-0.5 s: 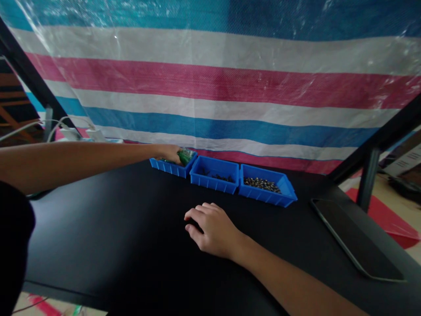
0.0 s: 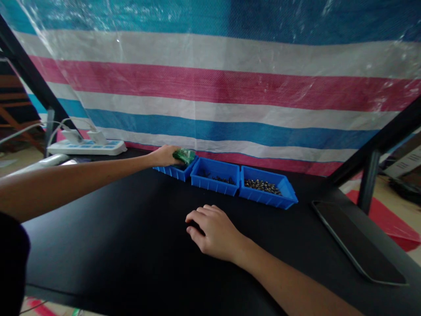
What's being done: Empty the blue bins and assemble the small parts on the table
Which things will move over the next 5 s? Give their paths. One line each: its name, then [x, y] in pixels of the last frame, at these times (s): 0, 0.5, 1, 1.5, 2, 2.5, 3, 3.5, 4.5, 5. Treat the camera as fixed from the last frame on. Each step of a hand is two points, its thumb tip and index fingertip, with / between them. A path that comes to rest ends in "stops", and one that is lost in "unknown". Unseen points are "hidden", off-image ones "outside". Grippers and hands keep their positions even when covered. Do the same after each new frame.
blue plastic bin: [215, 176] [215, 176] [215, 176] [215, 176] [215, 176] [215, 176] [215, 176] [216, 174] [208, 170] [208, 172]
bunch of small green plastic bags: [183, 156] [180, 168] [174, 186] [187, 212] [185, 210] [184, 209] [192, 209] [203, 217] [197, 228] [196, 230]
small green plastic bag: hidden [178, 163] [178, 163] [178, 163] [172, 161] [167, 159] hidden hidden hidden hidden
pile of small black screws: [216, 178] [216, 178] [216, 178] [216, 178] [216, 178] [216, 178] [216, 178] [218, 177] [209, 178] [207, 190]
right hand: [189, 230]/[187, 225] [189, 229]/[187, 223] [190, 220]/[202, 186] [188, 233]/[189, 190] [187, 233]/[184, 202] [188, 233]/[184, 205] [229, 182]/[232, 167] [233, 165]/[227, 162] [229, 165]/[224, 166] [232, 177]/[224, 174]

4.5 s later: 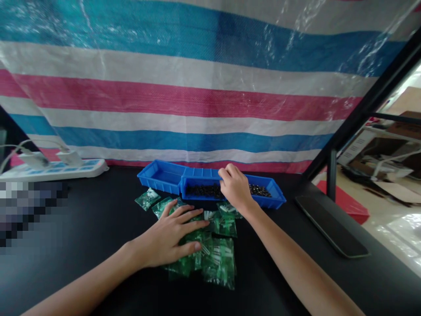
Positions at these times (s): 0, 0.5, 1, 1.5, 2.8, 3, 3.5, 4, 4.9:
blue plastic bin: [206, 183] [207, 186] [207, 179] [208, 175] [213, 175] stops
blue plastic bin: [264, 191] [264, 191] [264, 191] [264, 191] [262, 185] [263, 184] [263, 186] [259, 191] [244, 197]
pile of small black screws: [205, 190] [206, 203] [216, 205] stops
pile of small silver metal parts: [260, 190] [260, 190] [260, 190] [260, 190] [255, 186] [256, 184] [255, 190] [253, 193] [231, 206]
left hand: [199, 247]/[211, 223] [198, 244]/[209, 223] [198, 239]/[207, 223] [192, 226]/[201, 214] [193, 220]/[195, 203] [192, 220]/[193, 206] [192, 220]/[197, 206] stops
right hand: [224, 176]/[219, 177] [228, 188]/[221, 186] [226, 172]/[218, 162] [217, 162]/[217, 157] [281, 189]/[290, 198] [282, 190]/[289, 199] [282, 191]/[289, 200] [281, 193]/[288, 204] [269, 203]/[274, 215]

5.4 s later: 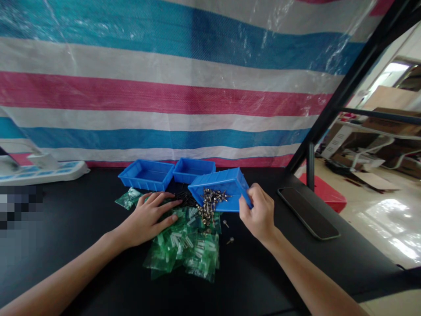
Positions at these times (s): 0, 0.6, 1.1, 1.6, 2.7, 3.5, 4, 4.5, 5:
pile of small silver metal parts: [211, 204] [210, 205] [210, 209] [209, 213] [210, 221] stops
right hand: [246, 195]/[249, 206] [244, 196]/[247, 208] [242, 199]/[243, 210] [242, 199]/[242, 209] [242, 203]/[244, 217] [243, 199]/[247, 215] [241, 205]/[244, 205] stops

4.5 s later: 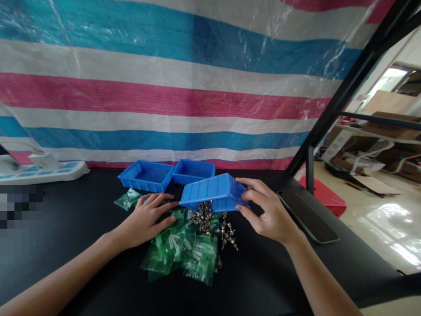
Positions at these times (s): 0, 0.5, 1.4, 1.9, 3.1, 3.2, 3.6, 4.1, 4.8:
right hand: [240, 205]/[243, 206] [240, 206]/[245, 206] [240, 209]/[235, 183] [242, 211]/[235, 182] [234, 201]/[238, 182] [234, 201]/[239, 183] [234, 201]/[239, 183] [231, 203]/[240, 186] [229, 203]/[240, 186]

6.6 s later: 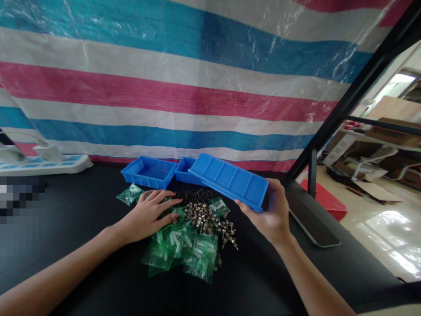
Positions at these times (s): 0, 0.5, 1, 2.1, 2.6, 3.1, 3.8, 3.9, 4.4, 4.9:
blue plastic bin: [149, 173] [149, 173] [149, 173] [149, 173] [149, 173] [149, 173] [148, 168] [149, 168] [146, 169] [138, 176]
blue plastic bin: [187, 169] [187, 169] [187, 169] [187, 169] [187, 169] [187, 169] [194, 170] [195, 170] [193, 172] [191, 181]
blue plastic bin: [228, 182] [255, 168] hidden [244, 184] [244, 184] [242, 183] [234, 172] [234, 172] [233, 172] [235, 180]
left hand: [175, 213]/[183, 200] [176, 214]/[183, 201] [175, 214]/[182, 202] [188, 204]/[192, 190] [198, 196]/[195, 192] [196, 199]/[195, 193] [171, 178]/[175, 165] [175, 176]/[179, 162] [177, 180]/[178, 164] [176, 192]/[176, 182]
right hand: [241, 199]/[258, 182] [260, 177]/[276, 169] unknown

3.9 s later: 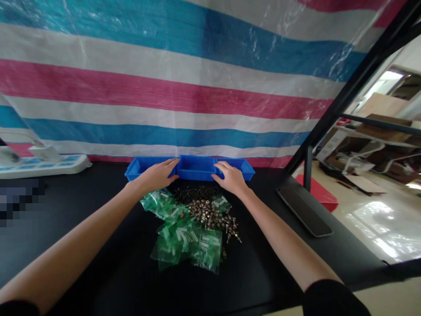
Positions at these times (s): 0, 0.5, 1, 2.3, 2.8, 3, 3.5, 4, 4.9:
blue plastic bin: [151, 167] [149, 168] [142, 175] [143, 178] [144, 184] stops
blue plastic bin: [197, 168] [195, 170] [193, 179] [195, 181] stops
blue plastic bin: [235, 169] [234, 169] [236, 177] [238, 180] [238, 184] stops
left hand: [177, 174]/[180, 160] [179, 178]/[180, 162] [180, 189]/[179, 180] [180, 189]/[180, 170] [190, 211]/[194, 206] [191, 215]/[196, 212] [190, 215]/[191, 214] [192, 220]/[194, 218] [193, 214]/[188, 225]
right hand: [213, 174]/[213, 165] [213, 176]/[211, 164] [212, 186]/[212, 173] [214, 187]/[212, 174] [203, 205]/[202, 202] [197, 215]/[199, 216] [197, 212]/[196, 216] [197, 217]/[200, 223] [197, 214]/[195, 217]

